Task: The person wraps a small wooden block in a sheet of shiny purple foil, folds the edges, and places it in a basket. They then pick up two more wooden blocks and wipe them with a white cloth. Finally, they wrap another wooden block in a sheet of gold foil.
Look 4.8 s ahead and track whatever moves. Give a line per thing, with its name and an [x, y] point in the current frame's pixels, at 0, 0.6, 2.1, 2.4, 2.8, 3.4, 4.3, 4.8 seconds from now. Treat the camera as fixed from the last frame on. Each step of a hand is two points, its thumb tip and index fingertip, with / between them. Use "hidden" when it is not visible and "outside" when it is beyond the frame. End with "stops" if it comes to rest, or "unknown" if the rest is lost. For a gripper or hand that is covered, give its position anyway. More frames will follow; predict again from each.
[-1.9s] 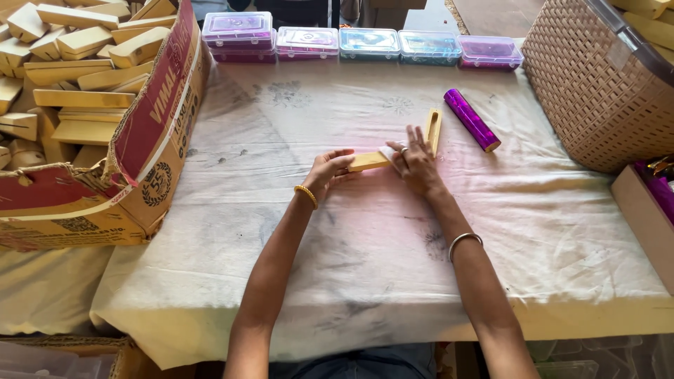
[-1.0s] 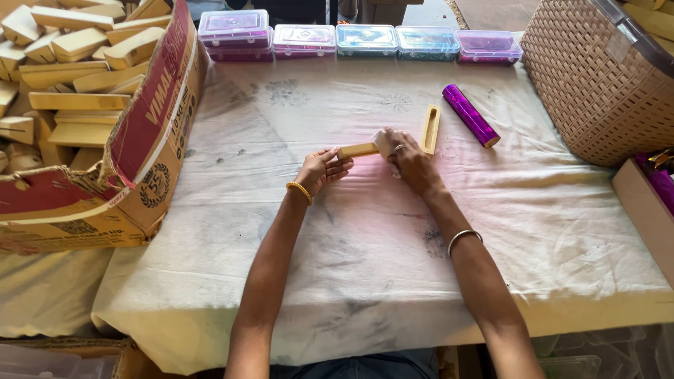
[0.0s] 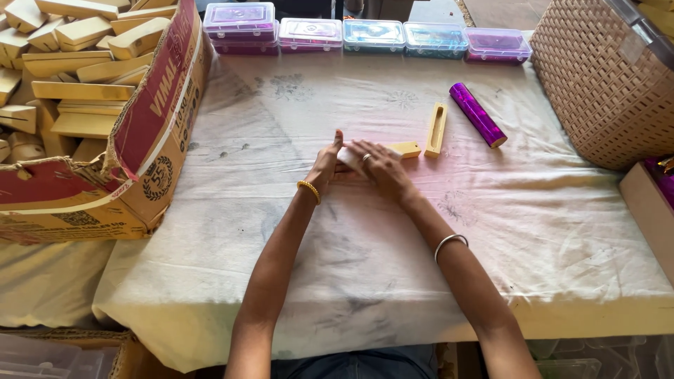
slotted wooden block: [381, 154] [381, 145] [379, 160] [375, 146] [371, 145] [374, 145] [387, 162] [372, 166]
white cloth: [352, 159] [382, 134] [395, 147] [368, 143] [358, 156] [449, 132] [378, 163] [386, 165]
left hand: [341, 134]/[349, 149] [374, 147]/[375, 123] [377, 160]/[382, 167] [339, 135]/[360, 166] [334, 137]/[361, 162] [351, 140]/[369, 161] [346, 144]/[370, 173] [341, 140]/[358, 170]
right hand: [356, 162]/[352, 143] [392, 140]/[385, 118] [400, 134]/[393, 132] [368, 150]/[359, 138] [362, 162]/[351, 144] [478, 122]/[454, 107] [370, 167]/[379, 155] [367, 182]/[381, 153]

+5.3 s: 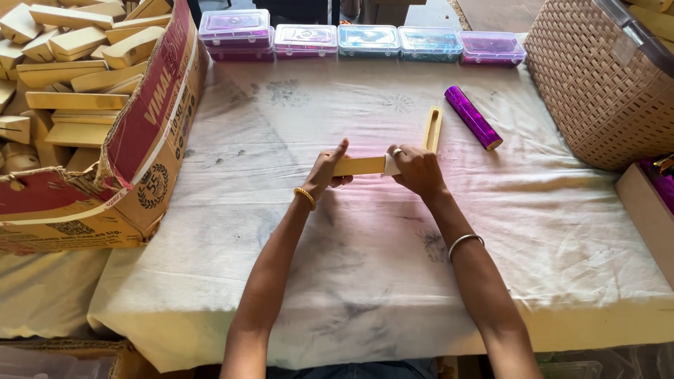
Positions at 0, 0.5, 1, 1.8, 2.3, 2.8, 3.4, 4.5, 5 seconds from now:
slotted wooden block: [371, 165] [356, 136] [350, 132] [384, 154] [386, 158] [368, 156] [374, 152] stops
white cloth: [393, 163] [380, 167] [393, 141] [392, 146] [406, 158] [417, 130] [399, 147] [372, 154] [394, 141]
left hand: [345, 139]/[354, 168] [373, 154]/[366, 137] [335, 135]/[356, 146] [387, 173]/[379, 167] [370, 166]/[381, 144] [363, 171]/[355, 149] [363, 167]/[357, 147] [366, 170]/[356, 148] [365, 170]/[354, 140]
right hand: [387, 162]/[393, 148] [377, 147]/[383, 148] [378, 148]/[387, 128] [381, 156]/[385, 133] [416, 133]/[408, 133] [412, 136]/[427, 122] [393, 154]/[395, 150] [369, 166]/[365, 156] [390, 162]/[389, 154]

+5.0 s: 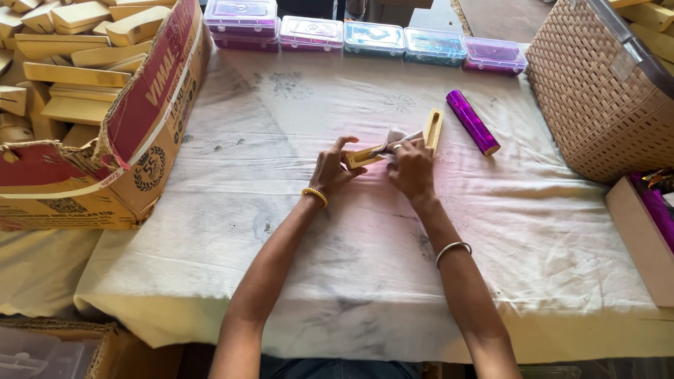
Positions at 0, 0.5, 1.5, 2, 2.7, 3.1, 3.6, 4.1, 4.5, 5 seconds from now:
slotted wooden block: [377, 154] [377, 152] [371, 151] [320, 129] stops
slotted wooden block: [433, 133] [433, 133] [433, 133] [436, 131] [400, 142] [375, 157] stops
white cloth: [396, 143] [403, 144] [391, 149] [418, 151] [435, 130] [377, 159] [380, 156] [381, 146] [398, 141] [381, 145]
left hand: [366, 170]/[357, 139] [366, 167]/[357, 140] [363, 165]/[348, 123] [315, 140]/[305, 120] [368, 171]/[358, 142] [366, 176]/[361, 150] [374, 167]/[365, 150] [369, 166]/[359, 139] [367, 165]/[354, 134] [365, 164]/[355, 134]
right hand: [391, 163]/[391, 155] [398, 156]/[395, 145] [398, 149]/[393, 135] [420, 153]/[433, 137] [426, 138]/[433, 130] [379, 157]/[372, 148] [383, 152]/[383, 152] [370, 163]/[385, 158] [399, 156]/[397, 148] [367, 172]/[376, 157]

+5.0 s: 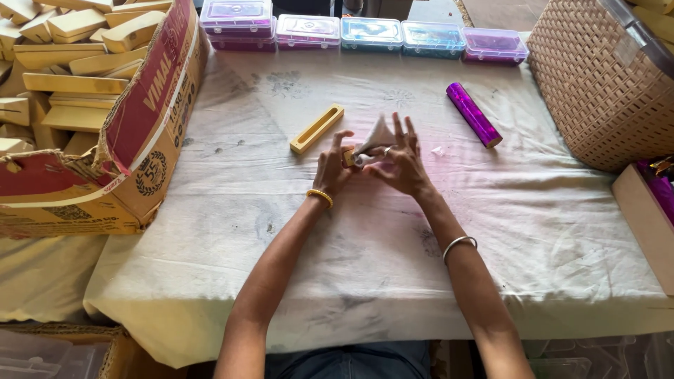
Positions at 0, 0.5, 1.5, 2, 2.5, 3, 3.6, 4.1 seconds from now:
white cloth: [377, 142] [378, 146] [364, 150] [376, 146] [410, 143] [408, 137] [379, 150] [358, 152]
right hand: [364, 170]/[373, 155] [372, 171]/[374, 153] [353, 169]/[347, 149] [354, 171]/[364, 142] [379, 153]/[384, 129] [399, 144]/[389, 130] [376, 153]/[367, 136] [374, 154]/[367, 140]

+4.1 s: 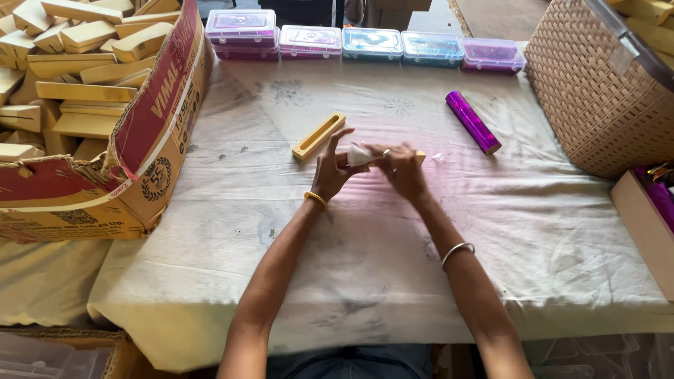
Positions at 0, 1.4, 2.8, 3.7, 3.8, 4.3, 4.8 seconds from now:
slotted wooden block: [381, 159] [380, 155] [374, 158] [379, 156] [385, 168] [360, 147] [341, 151]
white cloth: [361, 156] [409, 155] hidden [400, 140] [401, 146] [392, 146] [405, 134]
left hand: [368, 165]/[355, 135] [357, 157]/[355, 144] [371, 163]/[377, 147] [375, 169]/[366, 151] [378, 176]/[369, 157] [360, 149]/[344, 140] [324, 141]/[336, 138]
right hand: [377, 159]/[370, 144] [403, 150]/[398, 143] [360, 170]/[355, 157] [405, 140]/[400, 137] [411, 138]/[406, 144] [399, 138]/[396, 137] [410, 133]/[406, 122]

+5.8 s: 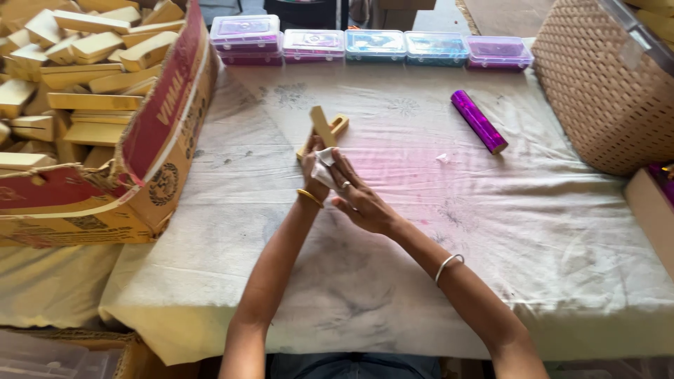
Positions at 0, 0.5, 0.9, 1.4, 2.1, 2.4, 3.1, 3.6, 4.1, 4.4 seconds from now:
slotted wooden block: [327, 139] [345, 127] [350, 144] [365, 162] [378, 167] [385, 168] [383, 163] [376, 162] [382, 149] [422, 126]
white cloth: [325, 168] [350, 155] [406, 132] [380, 151] [401, 149] [366, 168] [351, 165] [456, 126] [472, 145] [472, 145]
left hand: [319, 139]/[324, 125] [331, 145]/[354, 144] [345, 151]/[343, 144] [357, 151]/[366, 152] [373, 181]/[370, 153] [368, 181]/[356, 140] [365, 180]/[347, 131] [354, 175]/[343, 131] [337, 145]/[321, 136] [326, 158]/[316, 148]
right hand: [331, 198]/[329, 159] [353, 171]/[350, 151] [401, 135]/[402, 136] [390, 148]/[386, 125] [410, 137]/[414, 139] [365, 169]/[368, 165] [361, 170]/[360, 164] [449, 131]/[461, 124] [389, 156]/[389, 139] [421, 137]/[432, 117]

